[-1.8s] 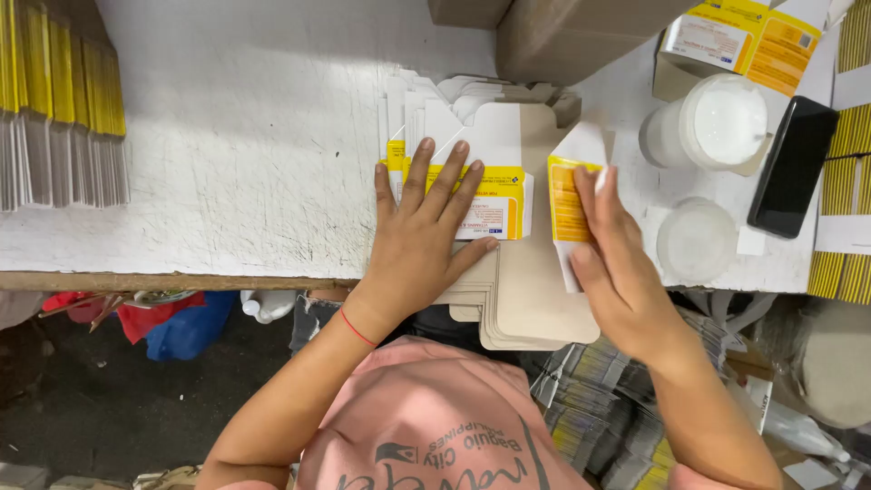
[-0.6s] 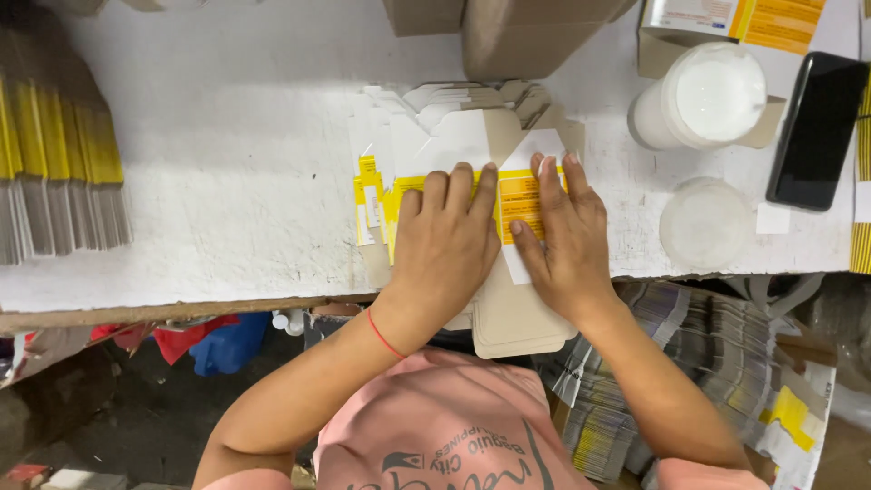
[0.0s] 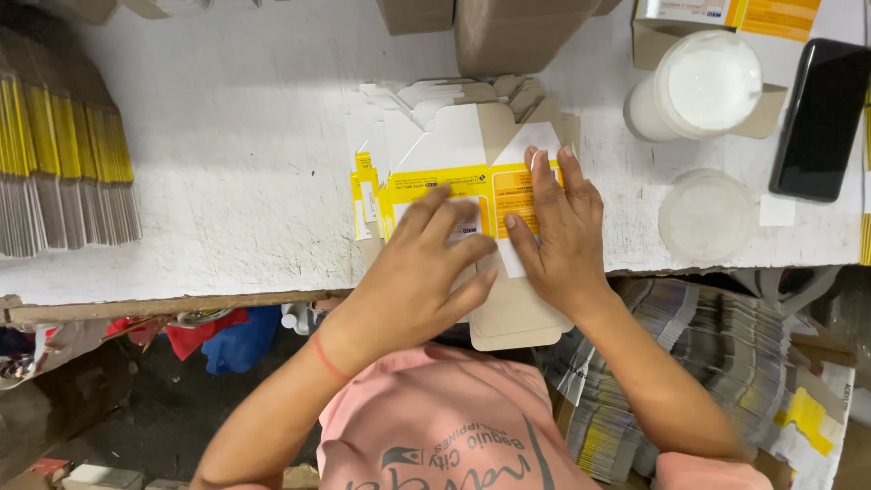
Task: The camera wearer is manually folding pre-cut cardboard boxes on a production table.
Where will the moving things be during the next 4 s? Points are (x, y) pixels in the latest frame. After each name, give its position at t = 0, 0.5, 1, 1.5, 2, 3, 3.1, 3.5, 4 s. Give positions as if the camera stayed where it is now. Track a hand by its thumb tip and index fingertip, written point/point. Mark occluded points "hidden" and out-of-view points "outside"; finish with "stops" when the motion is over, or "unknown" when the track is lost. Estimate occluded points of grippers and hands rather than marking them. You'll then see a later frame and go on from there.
yellow and white carton blank: hidden hidden hidden hidden hidden (501, 215) (513, 219) (523, 215) (524, 214)
left hand: (488, 279)/(491, 240) (172, 320)/(128, 326) (244, 320)/(178, 286) (517, 257)/(509, 185) (517, 263)/(508, 190) (410, 238)/(377, 159) (432, 250)/(427, 160) (459, 228)/(429, 159) (477, 245)/(430, 161)
right hand: (510, 220)/(542, 156) (508, 217)/(546, 152) (513, 220)/(558, 156) (540, 216)/(570, 130) outside (519, 261)/(531, 196) (528, 259)/(551, 180) (665, 135)/(700, 107) (672, 125)/(694, 105)

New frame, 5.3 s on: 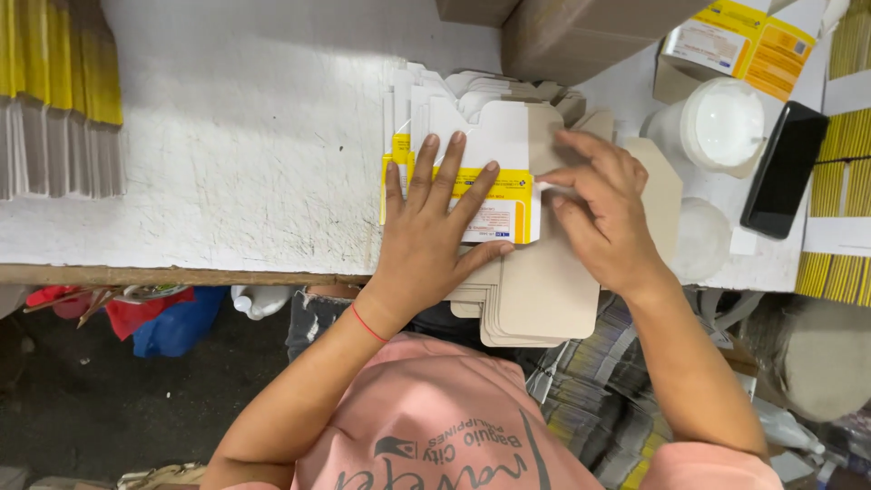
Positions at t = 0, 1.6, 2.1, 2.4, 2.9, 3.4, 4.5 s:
yellow and white carton blank: (533, 215) (515, 214) (515, 216) (519, 213) hidden hidden hidden
yellow and white carton blank: hidden hidden hidden hidden (510, 207) (540, 214) (545, 210)
left hand: (511, 249)/(494, 165) (543, 269)/(548, 197) (545, 268)/(547, 194) (544, 268)/(550, 197) (526, 272)/(524, 230) (477, 240)/(467, 169) (503, 246)/(487, 163)
right hand: (560, 207)/(546, 187) (605, 182)/(679, 101) unknown

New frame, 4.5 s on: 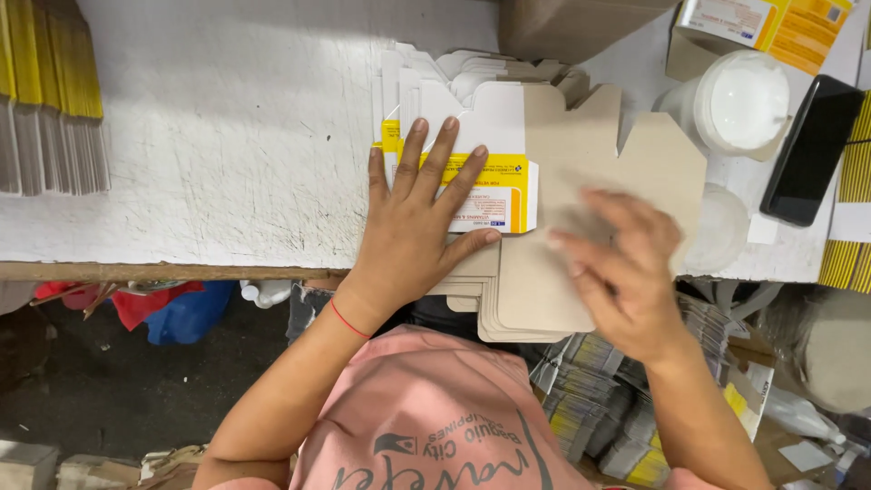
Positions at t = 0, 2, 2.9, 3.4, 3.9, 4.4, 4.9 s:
yellow and white carton blank: (542, 201) (532, 239) hidden hidden hidden hidden hidden
left hand: (499, 239)/(481, 153) (533, 249)/(538, 184) (491, 247)/(468, 154) (493, 246)/(476, 159) (491, 242)/(473, 157) (495, 242)/(476, 159) (540, 264)/(543, 191)

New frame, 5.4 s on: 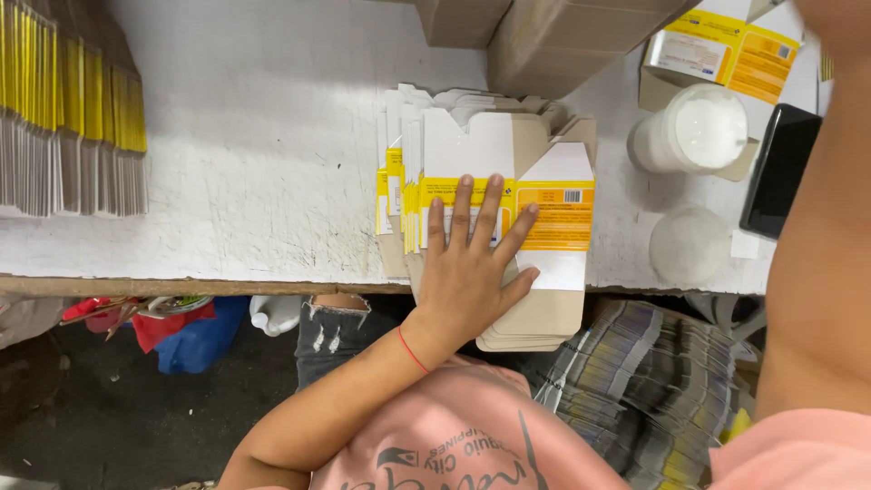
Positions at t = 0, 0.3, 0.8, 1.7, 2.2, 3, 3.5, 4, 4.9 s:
yellow and white carton blank: hidden (510, 183) (522, 210) (533, 218) (537, 212) (514, 216) (514, 219) (510, 216) hidden
left hand: (535, 272)/(534, 206) (530, 274)/(527, 223) (481, 261)/(481, 205) (491, 245)/(470, 168) (491, 243)/(469, 167) (519, 259)/(507, 186) (538, 268)/(541, 199) (534, 261)/(534, 194) (485, 252)/(470, 166)

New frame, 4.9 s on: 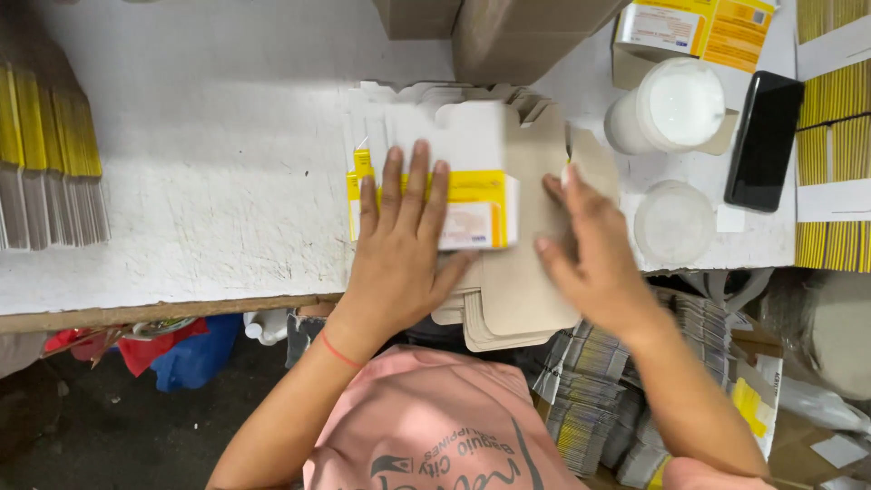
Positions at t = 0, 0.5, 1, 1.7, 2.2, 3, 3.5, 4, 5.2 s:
yellow and white carton blank: (512, 215) (520, 207) (520, 212) (496, 214) (504, 213) (488, 212) (485, 220) (480, 217) hidden
left hand: (457, 247)/(431, 163) (470, 239)/(436, 163) (478, 252)/(437, 165) unknown
right hand: (552, 232)/(578, 165) (651, 145)/(678, 114) (692, 156)/(695, 127) (526, 212)/(505, 192) (535, 253)/(509, 235) (518, 244)/(538, 188) (620, 74)/outside unknown

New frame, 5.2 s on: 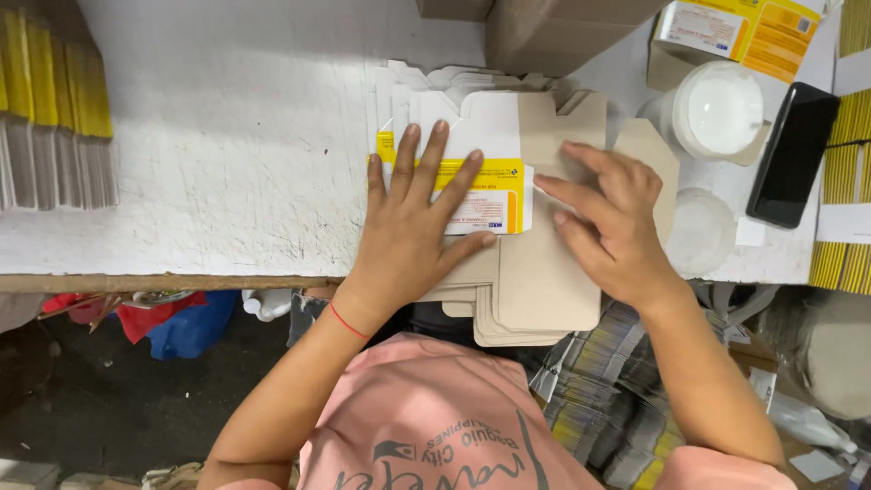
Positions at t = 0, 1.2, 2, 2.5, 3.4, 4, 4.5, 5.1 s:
yellow and white carton blank: (528, 204) (534, 210) (512, 219) (510, 216) hidden hidden hidden hidden
yellow and white carton blank: hidden hidden hidden hidden (530, 213) (528, 215) (538, 211) (508, 211)
left hand: (493, 245)/(475, 156) (492, 244)/(479, 163) (538, 270)/(540, 194) (538, 267)/(539, 192) (463, 246)/(460, 152) (491, 250)/(479, 168) stops
right hand: (560, 223)/(546, 184) (633, 267)/(694, 187) (696, 87)/outside (700, 358)/(731, 245) (554, 257)/(580, 193) (560, 216)/(530, 186) (627, 254)/(643, 208) (546, 246)/(578, 188)

